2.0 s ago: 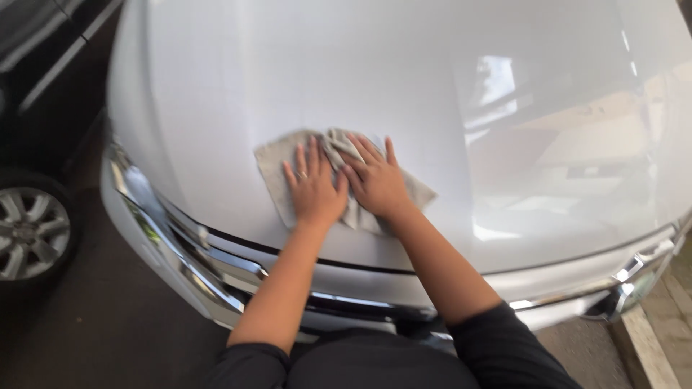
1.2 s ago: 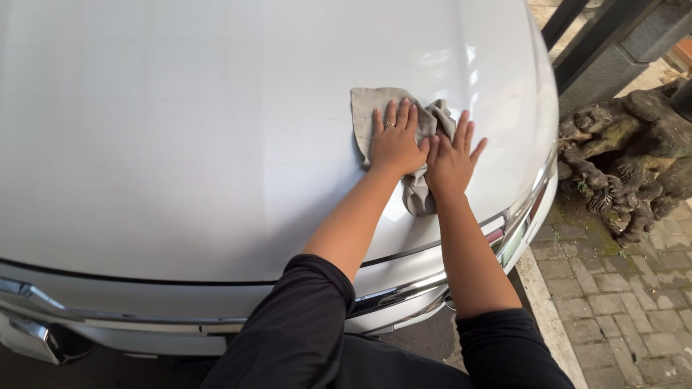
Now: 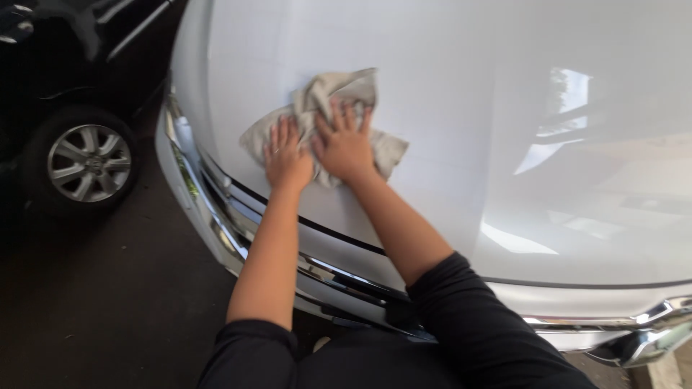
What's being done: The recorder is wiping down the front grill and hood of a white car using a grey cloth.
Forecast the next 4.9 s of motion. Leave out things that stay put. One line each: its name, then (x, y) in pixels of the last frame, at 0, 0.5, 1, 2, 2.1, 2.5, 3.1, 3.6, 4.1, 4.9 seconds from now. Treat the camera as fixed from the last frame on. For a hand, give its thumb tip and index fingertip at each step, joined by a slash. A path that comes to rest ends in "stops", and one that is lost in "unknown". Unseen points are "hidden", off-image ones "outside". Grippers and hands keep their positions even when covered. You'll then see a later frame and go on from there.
grey cloth: (322, 128) (340, 162) (486, 203) (544, 187) (544, 168) (547, 117) (542, 65) (555, 86) (529, 164) (535, 105)
left hand: (307, 144)/(294, 117) (335, 178)/(307, 146) (497, 219)/(477, 183) (546, 175)/(521, 136) (547, 153)/(523, 115) (551, 81)/(526, 54) (555, 24)/outside (559, 82)/(521, 51) (521, 203)/(508, 167) (534, 72)/(506, 50)
right hand: (316, 136)/(323, 111) (341, 174)/(345, 147) (506, 224)/(514, 201) (554, 179)/(567, 153) (554, 154)/(565, 128) (559, 80)/(567, 61) (566, 18)/outside (573, 83)/(593, 62) (528, 199)/(523, 173) (546, 70)/(573, 55)

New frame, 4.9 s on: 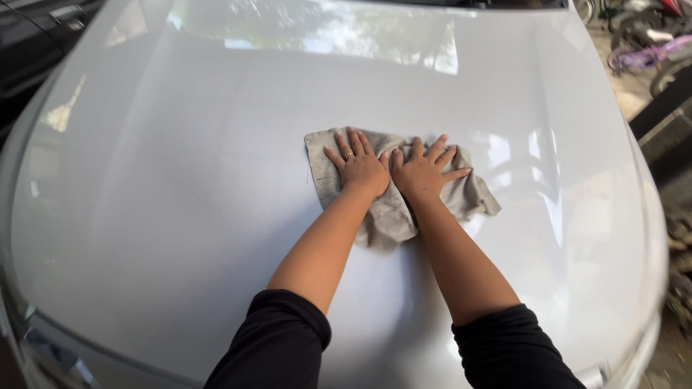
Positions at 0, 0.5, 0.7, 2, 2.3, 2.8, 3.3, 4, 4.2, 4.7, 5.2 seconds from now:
grey cloth: (395, 184) (362, 119) (364, 118) (415, 301) (419, 280) (419, 181) (379, 98) (367, 175) (370, 209) (372, 323) (487, 298)
left hand: (385, 153)/(359, 131) (333, 81)/(302, 72) (341, 90)/(317, 72) (398, 272)/(388, 276) (375, 266)/(378, 242) (377, 190)/(385, 164) (343, 104)/(336, 84) (354, 154)/(354, 148) (357, 189)/(362, 178) (355, 313)/(362, 292) (436, 323)/(435, 279)
right hand: (395, 150)/(423, 135) (359, 90)/(385, 63) (357, 97)/(374, 76) (450, 263)/(443, 259) (379, 261)/(420, 247) (395, 163)/(416, 147) (352, 82)/(356, 71) (338, 196)/(334, 183) (341, 234)/(333, 204) (351, 360)/(344, 341) (488, 278)/(516, 262)

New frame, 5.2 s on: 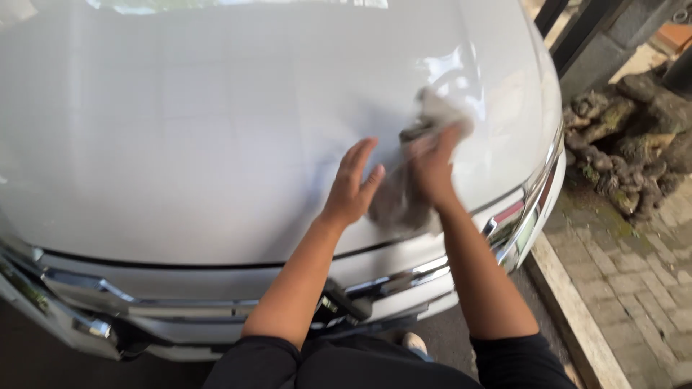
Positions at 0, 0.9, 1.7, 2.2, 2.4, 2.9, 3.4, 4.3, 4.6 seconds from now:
grey cloth: (422, 162) (451, 109) (401, 29) (417, 53) (432, 75) (498, 155) (497, 114) (509, 60) (530, 82)
left hand: (381, 169)/(376, 143) (451, 107)/(438, 84) (389, 19)/outside (408, 64)/(395, 38) (421, 97)/(411, 68) (478, 180)/(478, 148) (493, 104)/(485, 81) (506, 61)/(501, 38) (520, 109)/(523, 86)
right hand: (419, 143)/(438, 130) (439, 72)/(445, 55) outside (403, 38)/(394, 28) (418, 69)/(412, 56) (491, 159)/(505, 143) (498, 88)/(500, 74) (509, 47)/(507, 32) (518, 96)/(521, 78)

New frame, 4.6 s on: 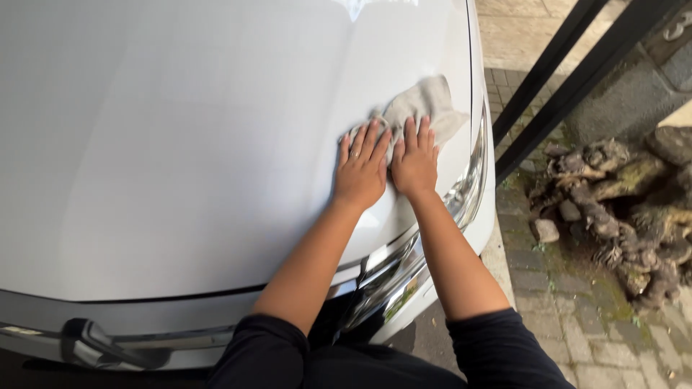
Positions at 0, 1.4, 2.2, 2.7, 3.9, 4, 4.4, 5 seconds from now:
grey cloth: (409, 128) (415, 69) (417, 6) outside outside outside outside outside
left hand: (382, 161)/(386, 132) (415, 72)/(399, 51) (414, 3)/outside outside outside outside outside outside
right hand: (398, 142)/(411, 118) (425, 45)/(421, 32) outside outside outside outside outside outside

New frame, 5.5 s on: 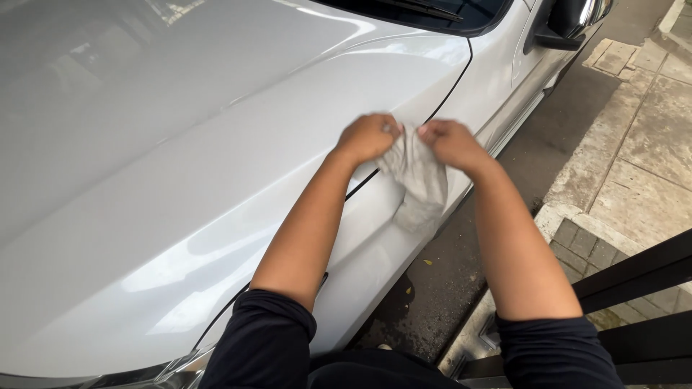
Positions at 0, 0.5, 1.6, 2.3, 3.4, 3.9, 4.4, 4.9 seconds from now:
grey cloth: (415, 173) (418, 107) outside outside outside (491, 10) outside outside
left hand: (403, 130)/(397, 132) (390, 32)/(378, 43) outside outside outside (436, 13)/(441, 3) outside outside
right hand: (416, 134)/(416, 139) (423, 51)/(421, 59) outside outside outside (501, 9)/(486, 11) outside outside

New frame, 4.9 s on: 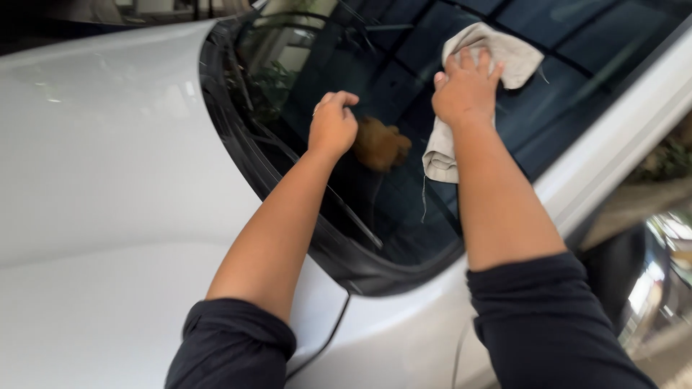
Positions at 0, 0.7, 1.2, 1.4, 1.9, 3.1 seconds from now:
grey cloth: (476, 89) (333, 154) (379, 203) (392, 218) (412, 245) (342, 239)
left hand: (346, 111)/(355, 100) (292, 152)/(295, 143) (319, 201)/(335, 184) (329, 216)/(349, 193) (350, 205)/(352, 199) (313, 212)/(316, 210)
right hand: (439, 74)/(452, 54) (313, 162)/(305, 159) (373, 221)/(364, 217) (386, 233)/(383, 229) (391, 237)/(394, 235) (313, 236)/(319, 235)

